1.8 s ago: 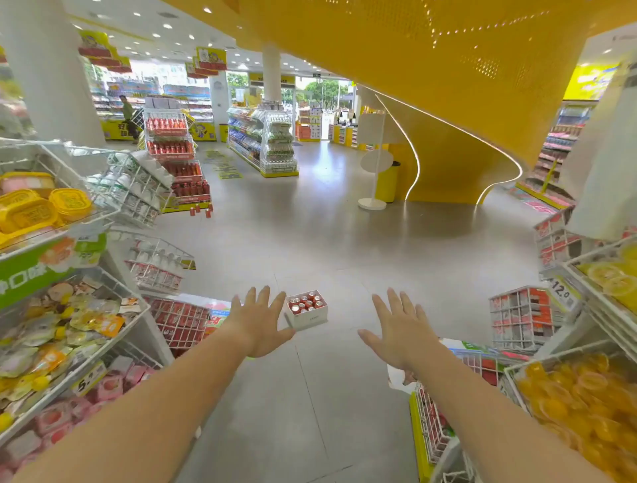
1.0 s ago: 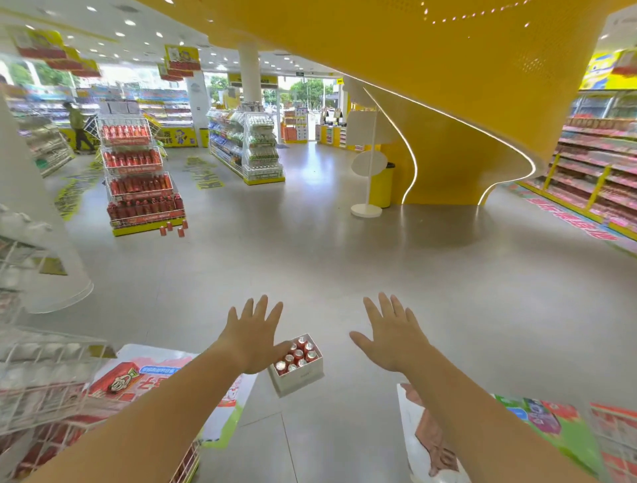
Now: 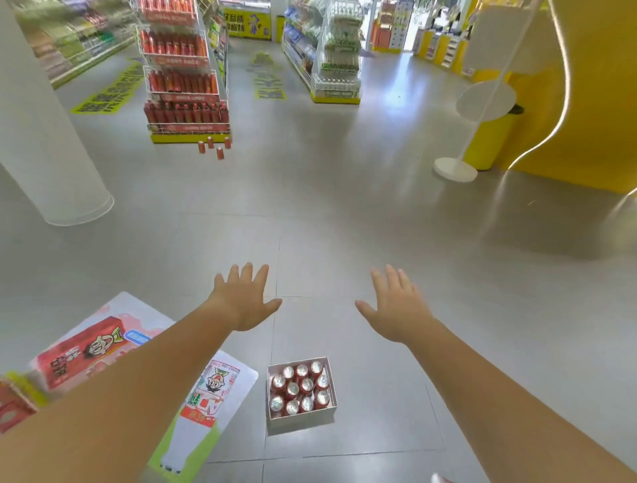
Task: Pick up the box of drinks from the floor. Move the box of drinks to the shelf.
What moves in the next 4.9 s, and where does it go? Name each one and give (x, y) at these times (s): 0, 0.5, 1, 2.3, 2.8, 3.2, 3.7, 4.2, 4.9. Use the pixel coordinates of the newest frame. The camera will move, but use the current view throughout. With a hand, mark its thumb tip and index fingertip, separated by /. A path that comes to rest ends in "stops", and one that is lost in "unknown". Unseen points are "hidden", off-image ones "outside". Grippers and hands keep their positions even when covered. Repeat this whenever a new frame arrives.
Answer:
white cardboard box: (301, 393) (301, 393) (301, 393) (305, 324) (314, 203) (294, 124) (249, 70) (213, 44) (160, 41)
red drink can: (278, 383) (278, 383) (278, 383) (277, 315) (281, 184) (257, 102) (216, 46) (181, 26) (135, 28)
red drink can: (322, 382) (322, 382) (322, 382) (329, 317) (347, 188) (324, 104) (272, 49) (229, 23) (175, 27)
red drink can: (277, 404) (277, 404) (277, 404) (276, 333) (285, 197) (261, 107) (217, 47) (184, 27) (135, 28)
red drink can: (317, 369) (317, 369) (317, 369) (322, 302) (337, 175) (313, 93) (263, 42) (221, 18) (168, 22)
red drink can: (293, 389) (293, 389) (293, 389) (294, 322) (305, 192) (282, 108) (236, 52) (201, 30) (150, 30)
red drink can: (307, 385) (307, 385) (307, 385) (310, 319) (324, 191) (303, 112) (255, 56) (216, 32) (164, 33)
red drink can: (289, 373) (289, 373) (289, 373) (289, 306) (296, 179) (273, 99) (230, 47) (194, 25) (145, 26)
red drink can: (302, 371) (302, 371) (302, 371) (305, 306) (316, 179) (292, 99) (247, 47) (208, 24) (157, 26)
left hand: (279, 296)/(264, 261) (279, 310)/(263, 293) (273, 379)/(258, 373) (270, 328)/(272, 328) (272, 200)/(276, 204) (252, 117)/(256, 122) (210, 60)/(212, 58) (179, 37)/(180, 39) (134, 34)/(133, 38)
right hand: (359, 298)/(376, 265) (338, 301)/(346, 284) (329, 375)/(338, 366) (338, 320)/(336, 323) (358, 194)/(357, 196) (336, 108)/(337, 112) (286, 61)/(284, 62) (243, 33)/(241, 36) (187, 39)/(184, 42)

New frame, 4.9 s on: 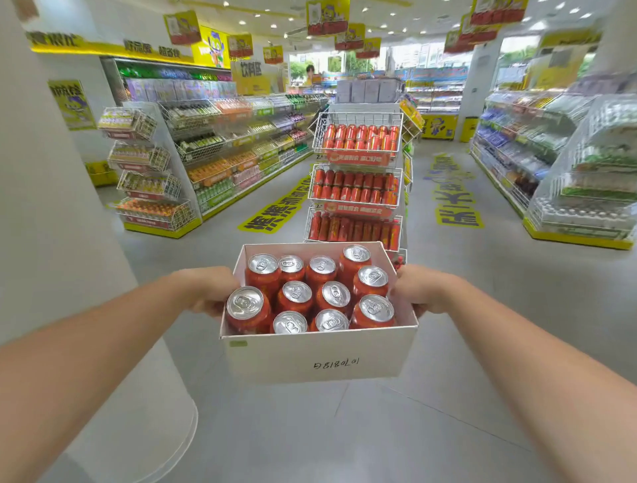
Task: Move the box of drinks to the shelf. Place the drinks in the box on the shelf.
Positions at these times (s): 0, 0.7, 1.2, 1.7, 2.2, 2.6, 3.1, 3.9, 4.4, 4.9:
white cardboard box: (317, 314) (291, 227) (301, 232) (313, 276) (312, 311) stops
red drink can: (263, 274) (271, 216) (287, 226) (303, 269) (303, 303) (306, 304) (306, 302) (306, 295) (315, 272) (318, 207)
red drink can: (371, 284) (319, 222) (322, 234) (330, 280) (326, 315) (330, 314) (330, 314) (332, 305) (333, 278) (334, 211)
red drink can: (248, 311) (258, 222) (277, 225) (295, 268) (297, 303) (300, 303) stops
red drink can: (355, 263) (319, 216) (324, 231) (333, 276) (330, 310) stops
red drink can: (296, 298) (283, 226) (296, 234) (309, 276) (308, 311) stops
red drink can: (333, 299) (300, 227) (308, 236) (318, 279) (316, 313) stops
red drink can: (291, 269) (284, 211) (298, 221) (312, 264) (311, 299) (313, 299) (312, 297) (312, 297) (312, 297) hidden
red drink can: (321, 271) (301, 217) (310, 228) (322, 272) (319, 306) stops
left hand: (248, 308)/(247, 307) (265, 221)/(265, 225) (280, 228)/(278, 231) (300, 268)/(298, 273) (301, 302)/(299, 307) (304, 303)/(303, 308) (303, 305)/(307, 295) (308, 297)/(309, 292) (317, 272)/(319, 271) (320, 206)/(320, 202)
right hand: (398, 314)/(386, 309) (326, 232)/(325, 235) (327, 237)/(327, 242) (335, 284)/(333, 286) (330, 319)/(330, 320) (334, 317)/(334, 319) (329, 318)/(335, 311) (331, 307)/(335, 303) (334, 278)/(334, 275) (332, 208)/(338, 207)

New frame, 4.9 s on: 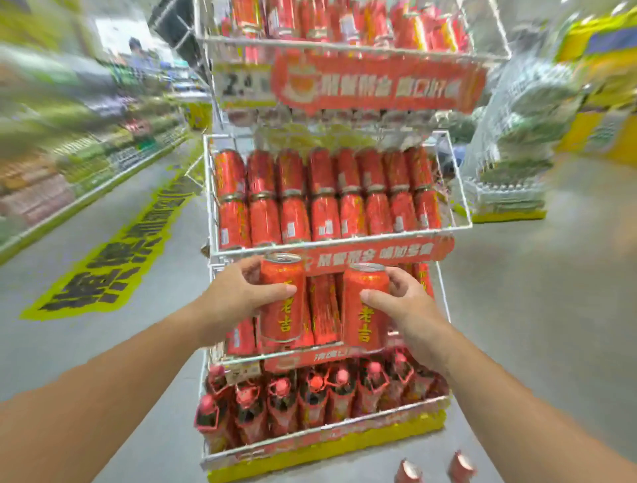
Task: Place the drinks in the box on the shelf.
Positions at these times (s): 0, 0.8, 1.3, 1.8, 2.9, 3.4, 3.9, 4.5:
red drink can: (283, 299) outside outside (272, 22) stops
red drink can: (365, 307) outside (324, 12) (319, 46) (315, 23) stops
left hand: (292, 293)/(288, 274) outside outside (282, 9)/(260, 19) outside (307, 103)/(276, 66) outside/(296, 422) outside
right hand: (358, 297)/(361, 278) outside outside/(323, 9) (312, 4)/(324, 24) outside (392, 73)/(402, 34) outside/(396, 441) outside

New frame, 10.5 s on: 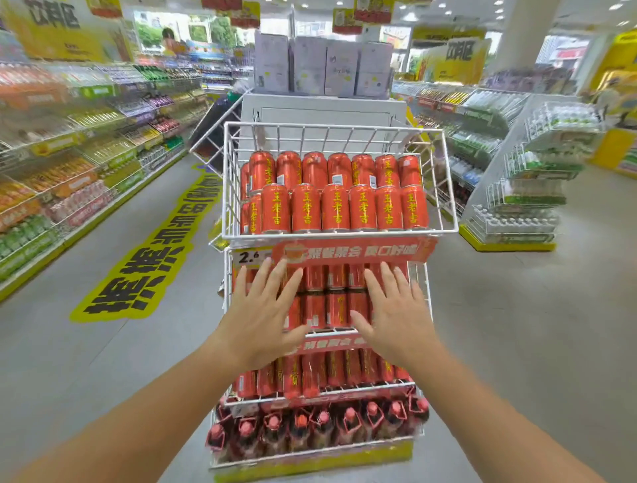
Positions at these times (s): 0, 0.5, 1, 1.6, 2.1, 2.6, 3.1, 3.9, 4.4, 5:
red drink can: hidden outside outside outside outside outside outside (246, 342) (254, 170) (275, 138)
red drink can: hidden outside outside outside outside outside outside (304, 340) (333, 178) (335, 151)
left hand: (311, 323)/(296, 272) (281, 476)/(270, 423) outside outside outside outside outside/(263, 471) (252, 333)/(253, 312) (262, 152)/(259, 159) (284, 120)/(281, 129)
right hand: (353, 307)/(369, 268) (328, 474)/(343, 435) outside outside outside outside (293, 476)/(292, 477) (304, 316)/(301, 318) (334, 160)/(329, 173) (334, 130)/(336, 137)

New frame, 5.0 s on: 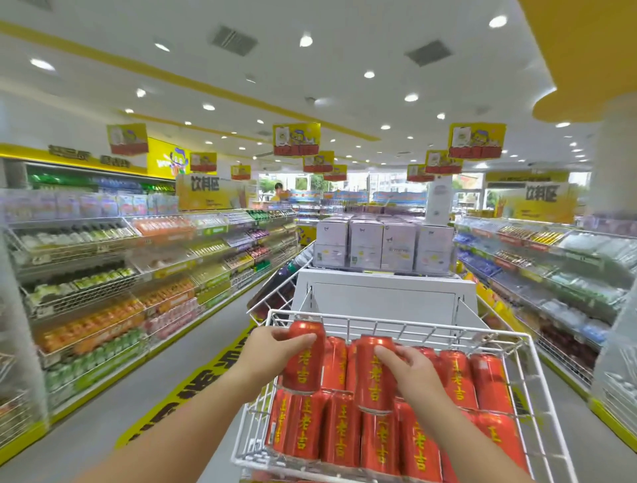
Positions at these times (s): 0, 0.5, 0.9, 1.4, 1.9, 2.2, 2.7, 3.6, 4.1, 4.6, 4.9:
red drink can: (375, 373) (356, 358) (347, 361) (347, 361) (346, 359) (346, 359) (346, 359) hidden hidden hidden hidden
left hand: (317, 335)/(313, 344) (315, 336)/(311, 341) (322, 337)/(320, 347) (319, 335)/(311, 341) (321, 373)/(306, 328) (303, 432)/(292, 366) outside outside outside outside outside
right hand: (376, 346)/(380, 347) (358, 333)/(365, 338) (350, 337)/(351, 350) (348, 340)/(362, 336) (348, 376)/(366, 336) (338, 419)/(362, 363) outside outside outside outside outside

